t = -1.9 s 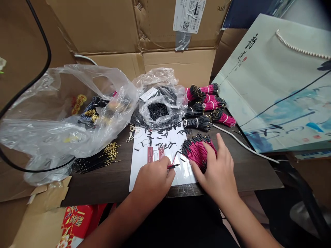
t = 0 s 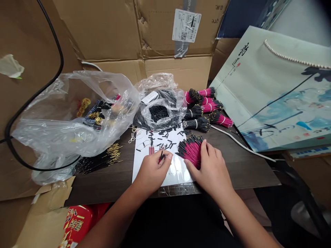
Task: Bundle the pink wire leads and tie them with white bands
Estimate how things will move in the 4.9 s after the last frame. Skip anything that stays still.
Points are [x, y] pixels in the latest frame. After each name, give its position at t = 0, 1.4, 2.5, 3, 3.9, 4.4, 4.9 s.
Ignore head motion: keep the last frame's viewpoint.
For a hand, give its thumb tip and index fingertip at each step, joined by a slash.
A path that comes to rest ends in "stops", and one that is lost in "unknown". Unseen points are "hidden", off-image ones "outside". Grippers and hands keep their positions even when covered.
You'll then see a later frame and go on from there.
bunch of pink wire leads: [192, 151] [191, 143] [191, 145] [198, 142] [209, 153] [208, 158] [228, 171]
small handful of pink wire leads: [161, 158] [149, 151] [178, 152] [184, 152] [191, 167] [187, 173] [176, 164]
left hand: [171, 156]/[172, 159] [159, 148]/[165, 152] [182, 152]/[181, 147] [191, 148]/[190, 137] [199, 159]/[200, 138] [197, 168]/[196, 143] [206, 205]/[184, 140]
right hand: [187, 159]/[203, 140] [198, 148]/[196, 144] [195, 146]/[195, 148] [197, 146]/[199, 147] [193, 157]/[195, 154] [191, 162]/[196, 160] [194, 164]/[202, 166]

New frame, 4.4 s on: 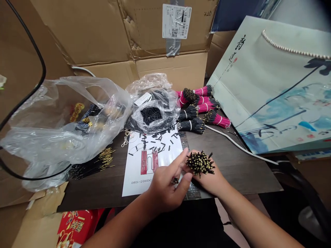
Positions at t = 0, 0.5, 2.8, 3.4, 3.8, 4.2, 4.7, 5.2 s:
bunch of pink wire leads: [200, 164] [212, 183] [167, 151] [161, 150] [161, 150] [160, 149] [165, 154] [170, 159]
small handful of pink wire leads: [174, 181] [156, 176] hidden hidden hidden hidden hidden hidden
left hand: [186, 175]/[184, 149] [182, 225]/[169, 148] [172, 149]/[183, 141] [170, 144]/[176, 152] [171, 145]/[170, 158] [171, 137]/[171, 159] unknown
right hand: [182, 168]/[188, 165] [177, 174]/[187, 176] [173, 156]/[185, 124] [169, 150]/[195, 121] [169, 157]/[181, 123] [175, 177]/[171, 146] [175, 184]/[165, 149] [179, 167]/[162, 127]

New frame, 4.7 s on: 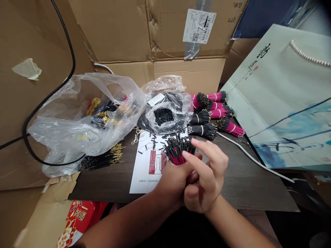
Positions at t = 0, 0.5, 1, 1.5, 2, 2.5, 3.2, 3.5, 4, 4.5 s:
bunch of pink wire leads: [179, 156] [183, 162] [185, 162] [187, 167] [189, 168] [164, 160] [165, 158] [166, 157] [167, 158] [172, 160]
right hand: [194, 188]/[186, 152] [202, 172]/[183, 130] [207, 183]/[186, 135] [207, 184]/[173, 141] [199, 141]/[174, 129] [175, 199]/[196, 159] [173, 195]/[183, 160] [175, 185]/[186, 150] [176, 184]/[183, 149] [176, 188]/[190, 154]

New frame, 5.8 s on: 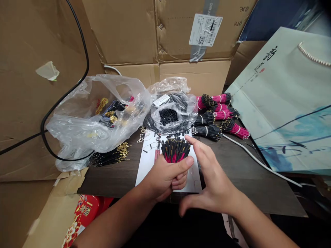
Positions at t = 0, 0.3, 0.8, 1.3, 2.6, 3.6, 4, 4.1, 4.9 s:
bunch of pink wire leads: [175, 154] [188, 157] [195, 156] [191, 159] [185, 161] [179, 146] [177, 152] [177, 151] [174, 146]
left hand: [194, 158]/[179, 173] [199, 163]/[191, 162] [185, 151]/[186, 152] [182, 152]/[182, 155] [182, 152]/[190, 132] [188, 152]/[184, 149] [196, 160]/[181, 167] [194, 158]/[181, 167] [189, 144]/[183, 156]
right hand: [181, 208]/[198, 142] [225, 155]/[188, 122] [207, 135]/[180, 130] [205, 138]/[185, 129] [194, 165]/[182, 159] [191, 170]/[196, 130] [184, 184]/[184, 135] [181, 184]/[187, 134] [176, 173]/[188, 141]

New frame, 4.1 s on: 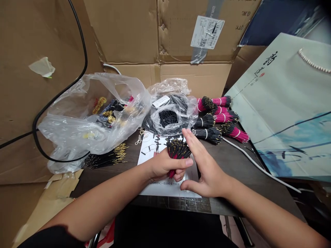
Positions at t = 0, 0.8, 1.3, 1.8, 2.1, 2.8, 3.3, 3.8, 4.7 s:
bunch of pink wire leads: [177, 154] [174, 150] [177, 154] [178, 153] [178, 153] [179, 151] [180, 151] [173, 149] [171, 148]
left hand: [195, 163]/[180, 171] [190, 148]/[183, 160] [198, 157]/[188, 162] unknown
right hand: [181, 189]/[188, 138] [175, 178]/[189, 145] [176, 186]/[194, 150] [186, 170]/[191, 146] [190, 164]/[189, 148] [185, 159]/[184, 155] [189, 155]/[187, 154] [177, 175]/[188, 136] [174, 173]/[180, 138]

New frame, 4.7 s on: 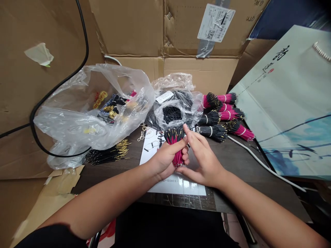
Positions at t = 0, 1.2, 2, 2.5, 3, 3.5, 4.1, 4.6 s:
bunch of pink wire leads: [176, 145] [193, 164] [114, 150] [156, 139] [173, 143] [167, 142] [165, 145] [178, 141]
white rubber band: hidden hidden [143, 129] [184, 135] [192, 149] [198, 162] [172, 155] [179, 156]
left hand: [190, 136]/[185, 150] [205, 176]/[199, 170] [137, 144]/[138, 130] [178, 143]/[177, 139] [193, 150]/[186, 156] [183, 139]/[175, 148] [164, 121]/[170, 141] [179, 117]/[187, 139]
right hand: [178, 170]/[188, 133] [177, 137]/[166, 136] [155, 133]/[154, 137] [190, 133]/[191, 137] [199, 144]/[199, 148] [202, 166]/[201, 172] [174, 172]/[176, 152] [174, 172]/[193, 141]

